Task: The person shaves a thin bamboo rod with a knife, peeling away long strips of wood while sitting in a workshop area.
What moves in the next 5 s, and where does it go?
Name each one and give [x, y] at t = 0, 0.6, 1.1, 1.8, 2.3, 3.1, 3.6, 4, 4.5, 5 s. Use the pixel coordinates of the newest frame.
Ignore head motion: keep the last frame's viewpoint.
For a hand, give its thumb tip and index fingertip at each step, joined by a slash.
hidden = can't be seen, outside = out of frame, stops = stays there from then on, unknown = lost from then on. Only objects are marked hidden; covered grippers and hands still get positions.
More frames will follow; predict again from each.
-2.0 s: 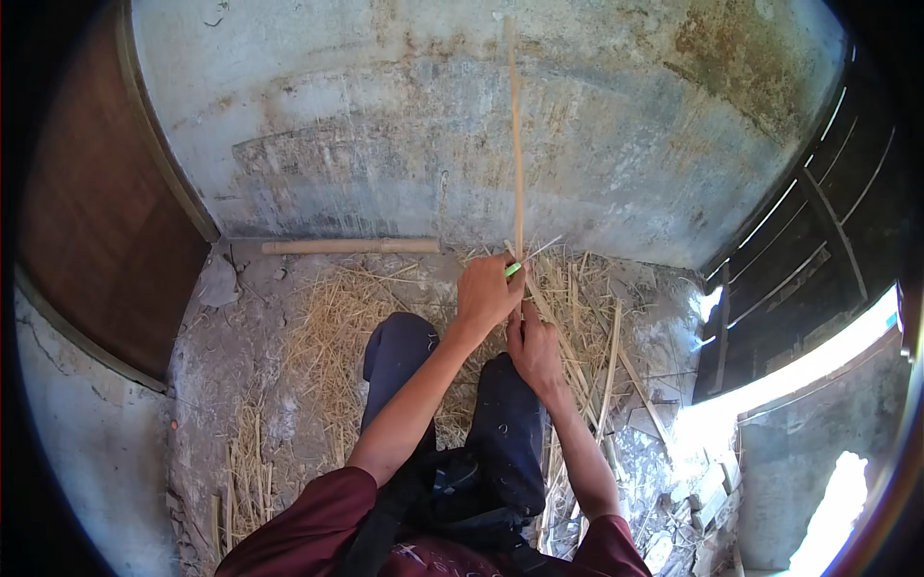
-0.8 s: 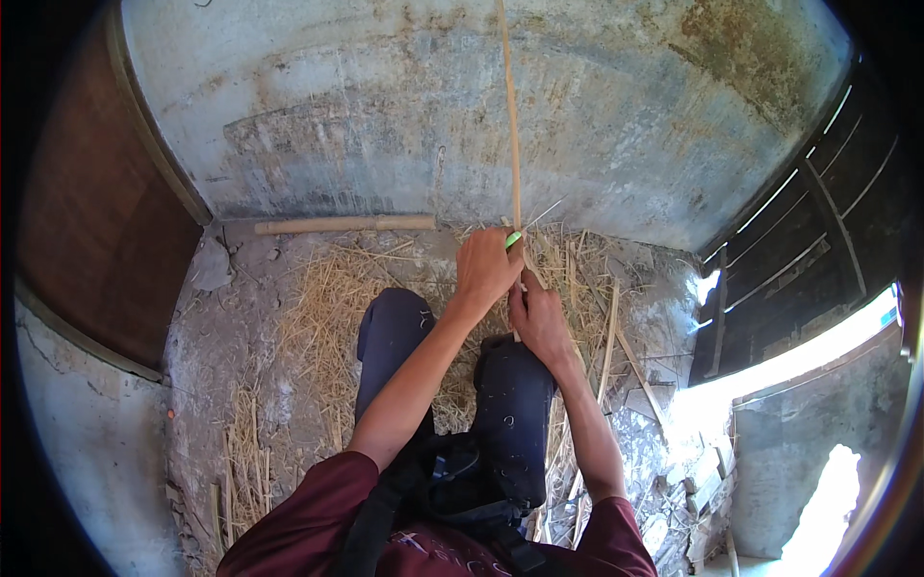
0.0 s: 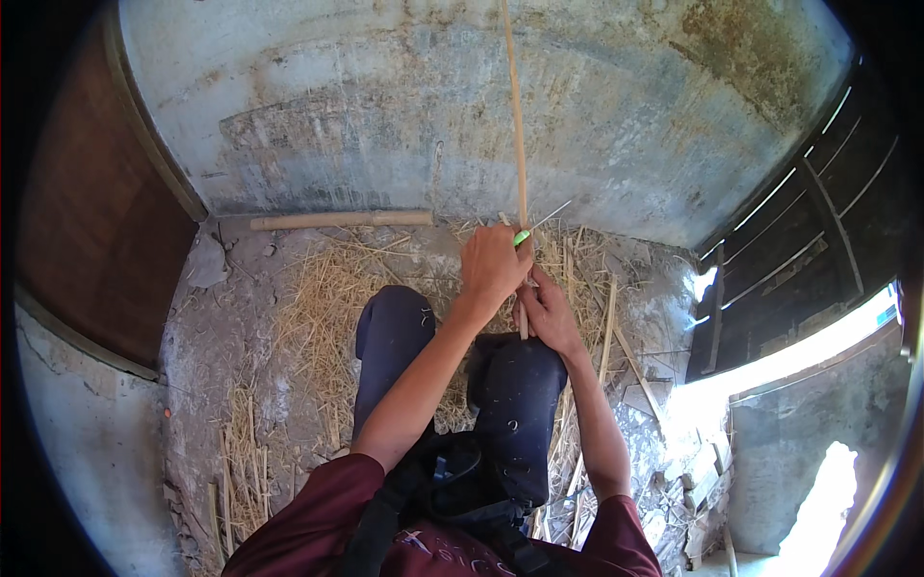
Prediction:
thin bamboo strip: [521, 162] [518, 157] [519, 169] [519, 184] [521, 197] [521, 197] [521, 197] [521, 197] [509, 183] [508, 181]
knife with green handle: [533, 228] [515, 235] [514, 229] [485, 264] [529, 267] [536, 310] [525, 331] [524, 323] [526, 312] [527, 302]
left hand: [528, 234]/[520, 234] [530, 232]/[513, 254] [525, 232]/[508, 264] [507, 258]/[491, 269] [516, 302]/[513, 265] [493, 328]/[482, 291] [486, 345]/[488, 335] [482, 335]/[489, 328] [513, 313]/[514, 296] [494, 315]/[480, 283]
right hand: [523, 284]/[519, 284] [519, 282]/[511, 289] [517, 278]/[505, 292] [545, 268]/[526, 274] [528, 293]/[526, 274] [556, 325]/[555, 305] [533, 341]/[549, 328] [535, 331]/[548, 325] [569, 288]/[575, 287] [534, 312]/[548, 304]

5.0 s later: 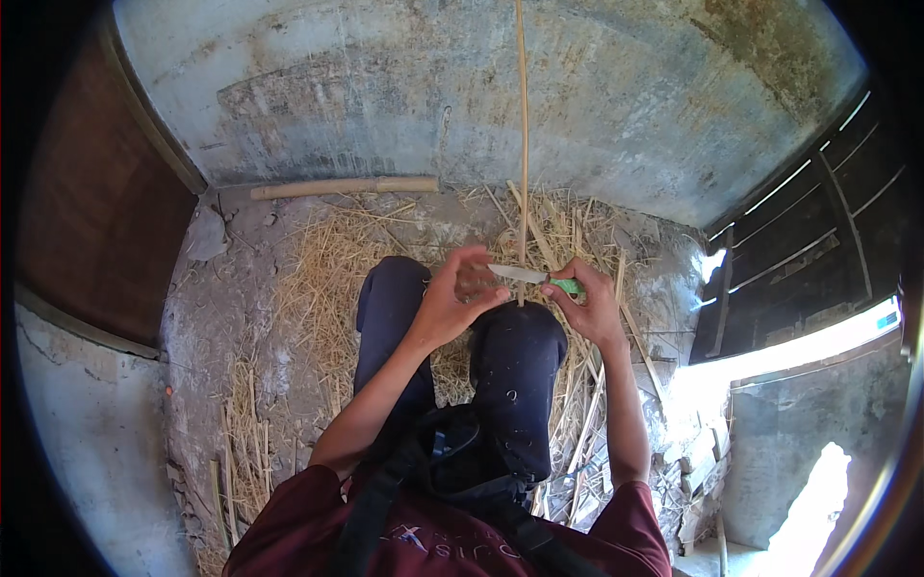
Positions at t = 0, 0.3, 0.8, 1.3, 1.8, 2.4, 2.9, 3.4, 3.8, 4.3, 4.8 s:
thin bamboo strip: [524, 147] [524, 152] [522, 126] [472, 190] [453, 238] [462, 226] [453, 231] [444, 276] [452, 268] [455, 244] [476, 254]
knife with green handle: [537, 277] [553, 265] [565, 259] [537, 245] [513, 247] [485, 247] [475, 259] [479, 258] [496, 246] [527, 223] [538, 241]
left hand: [502, 290]/[488, 255] [521, 291]/[524, 273] [522, 283]/[527, 284] [481, 326]/[488, 330] [477, 339]/[483, 347] [483, 343]/[486, 347] [475, 349]/[478, 355] [456, 319]/[464, 321] [466, 321]/[475, 317] [464, 274]/[472, 273] [487, 270]/[495, 275]
right hand: [545, 288]/[559, 279] [558, 277]/[570, 272] [569, 267]/[576, 263] [543, 257]/[549, 252] [522, 252]/[528, 248] [482, 261]/[489, 238] [474, 276]/[478, 251] [480, 274]/[478, 254] [493, 263]/[494, 244] [517, 242]/[518, 224] [530, 254]/[533, 236]

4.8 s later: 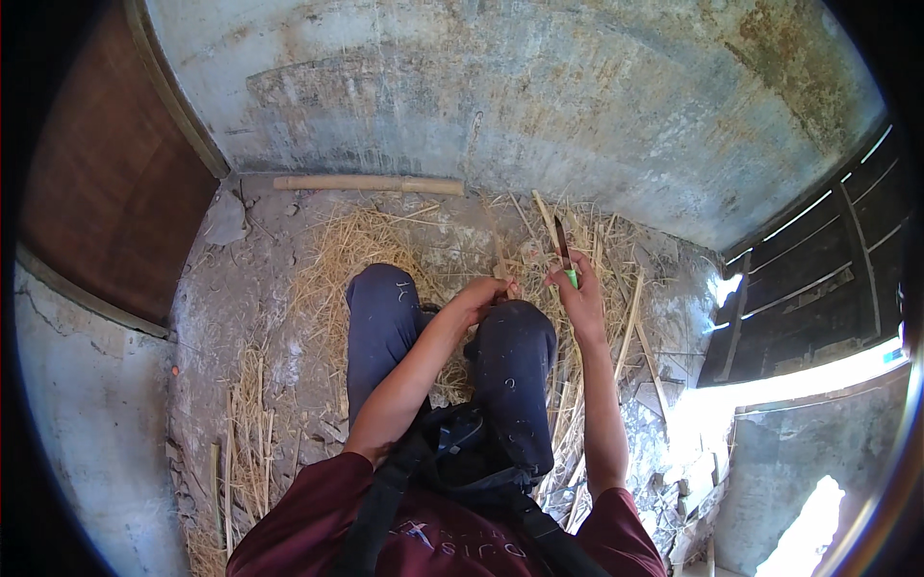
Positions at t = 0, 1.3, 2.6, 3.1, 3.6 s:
thin bamboo strip: [502, 264] [490, 249] [466, 221] [482, 157] [476, 140]
knife with green handle: [564, 255] [503, 263] [532, 219] [490, 198] [500, 220]
left hand: [509, 279]/[517, 285] [505, 289]/[515, 297] [470, 330]/[472, 317] [455, 341]/[459, 328] [451, 295]/[447, 305]
right hand: [556, 267]/[560, 250] [504, 264]/[518, 268] [525, 241]/[514, 234] [480, 213]/[471, 221] [498, 231]/[490, 225]

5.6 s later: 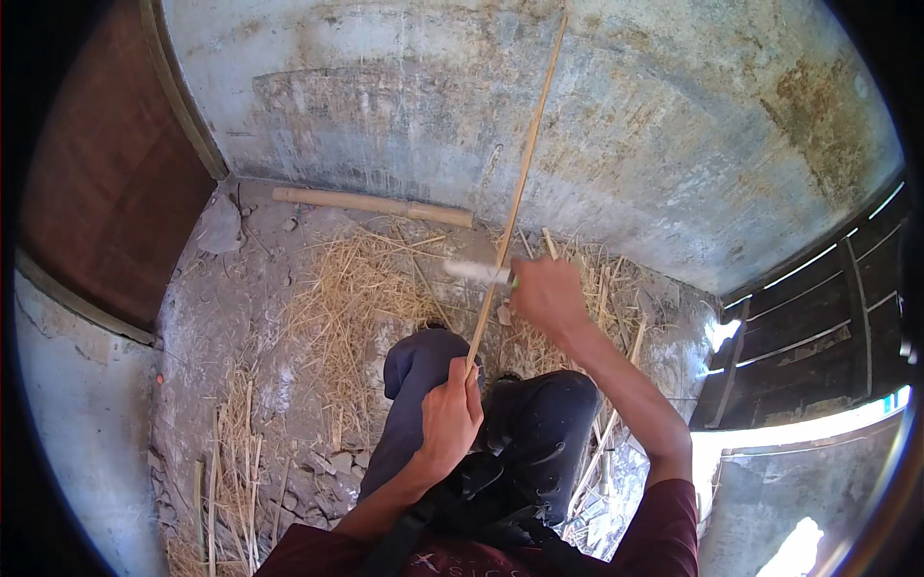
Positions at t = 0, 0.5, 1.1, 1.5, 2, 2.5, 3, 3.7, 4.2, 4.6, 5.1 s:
knife with green handle: [494, 274] [550, 150] [483, 297] [478, 290] [560, 157] [542, 159] [537, 134] [539, 143] [540, 138] [541, 134] [471, 324]
left hand: [470, 380]/[468, 370] [476, 376]/[471, 372] [471, 362]/[467, 373] [465, 361]/[463, 372] [472, 364]/[468, 372] [475, 366]/[471, 370] [465, 359]/[461, 367] stops
right hand: [520, 285]/[524, 284] [566, 172]/[567, 172] [511, 310]/[507, 295] [504, 297]/[503, 286] [570, 178]/[565, 176] [552, 173]/[549, 169] [549, 146]/[551, 145] [550, 152]/[550, 151] [573, 120]/[578, 122] [558, 155]/[554, 152] [494, 333]/[489, 317]

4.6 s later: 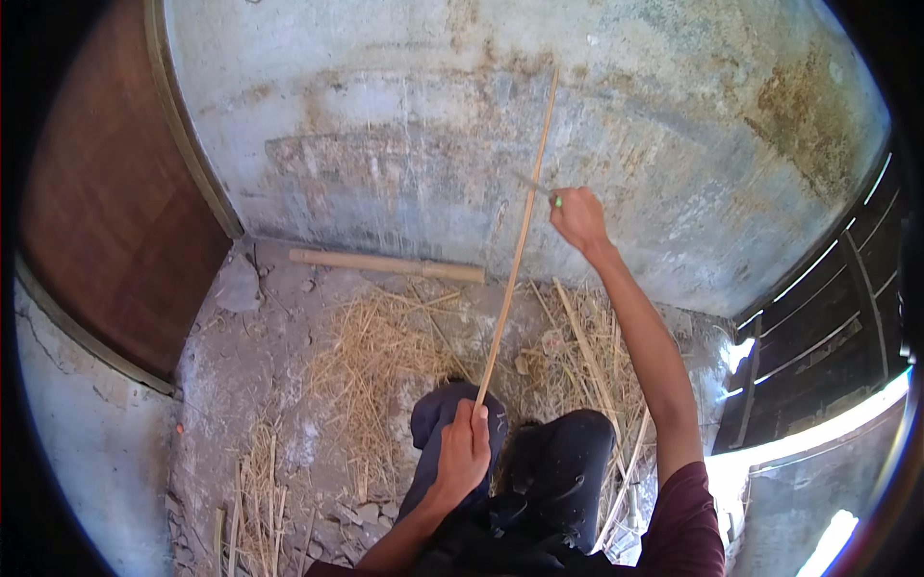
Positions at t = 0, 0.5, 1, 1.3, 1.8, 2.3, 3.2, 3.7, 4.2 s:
thin bamboo strip: [523, 234] [529, 243] [524, 249] [519, 247] [520, 245] [525, 239] [524, 241] [522, 248] [527, 257]
knife with green handle: [543, 190] [491, 377] [506, 344] [500, 317] [495, 332] [528, 231] [543, 159] [526, 290] [490, 379]
right hand: [560, 210]/[556, 207] [513, 384]/[507, 369] [516, 357]/[513, 344] [523, 329]/[513, 313] [516, 343]/[514, 333] [543, 252]/[540, 248] [558, 180]/[564, 182] [547, 299]/[544, 296] [515, 387]/[513, 376]

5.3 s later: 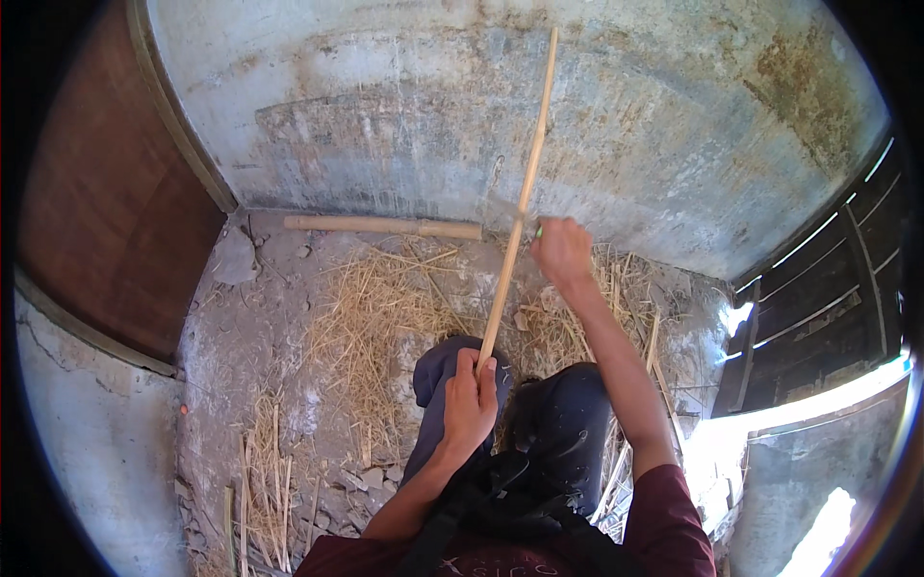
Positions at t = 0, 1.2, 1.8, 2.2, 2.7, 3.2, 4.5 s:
knife with green handle: [525, 224] [535, 190] [504, 314] [503, 313] [514, 265] [554, 175] [546, 158]
right hand: [544, 236]/[543, 234] [553, 212]/[554, 210] [532, 319]/[530, 310] [529, 321]/[529, 315] [543, 273]/[546, 272] [574, 185]/[577, 187] [569, 163]/[571, 166]

